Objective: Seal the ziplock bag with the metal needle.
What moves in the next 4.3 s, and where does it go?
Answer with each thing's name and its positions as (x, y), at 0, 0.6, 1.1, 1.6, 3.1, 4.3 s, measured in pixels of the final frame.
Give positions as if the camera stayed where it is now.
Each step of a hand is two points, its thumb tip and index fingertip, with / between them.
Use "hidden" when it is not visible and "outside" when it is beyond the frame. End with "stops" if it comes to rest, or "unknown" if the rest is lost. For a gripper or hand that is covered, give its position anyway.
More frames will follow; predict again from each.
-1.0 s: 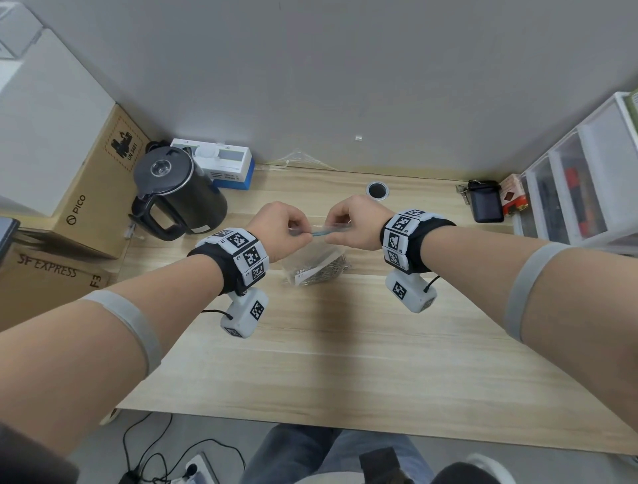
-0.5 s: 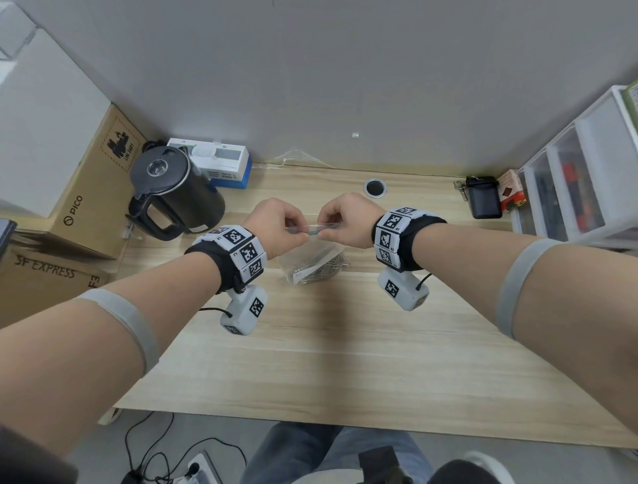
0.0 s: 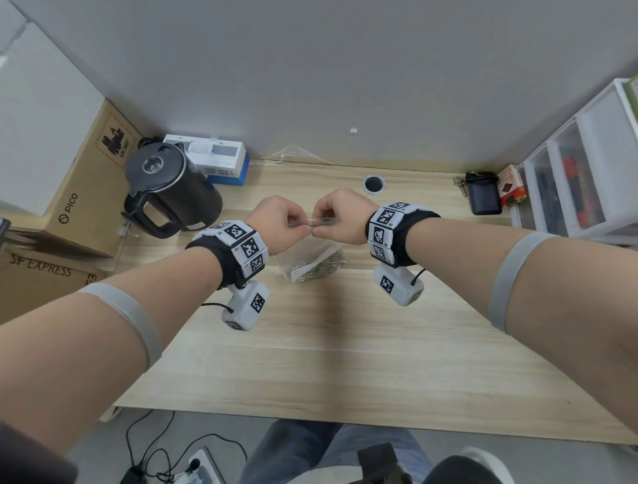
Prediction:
clear ziplock bag of metal needles: (314, 253) (315, 253) (319, 243) (304, 230) (330, 230) (353, 214)
left hand: (308, 228)/(306, 234) (307, 225)/(303, 233) (306, 222)/(302, 228) (293, 249)/(284, 243) (302, 230)/(303, 228) (336, 215)/(324, 196)
right hand: (315, 231)/(317, 229) (331, 223)/(332, 224) (336, 240)/(337, 217) (327, 228)/(331, 217) (358, 225)/(356, 227) (375, 211)/(394, 193)

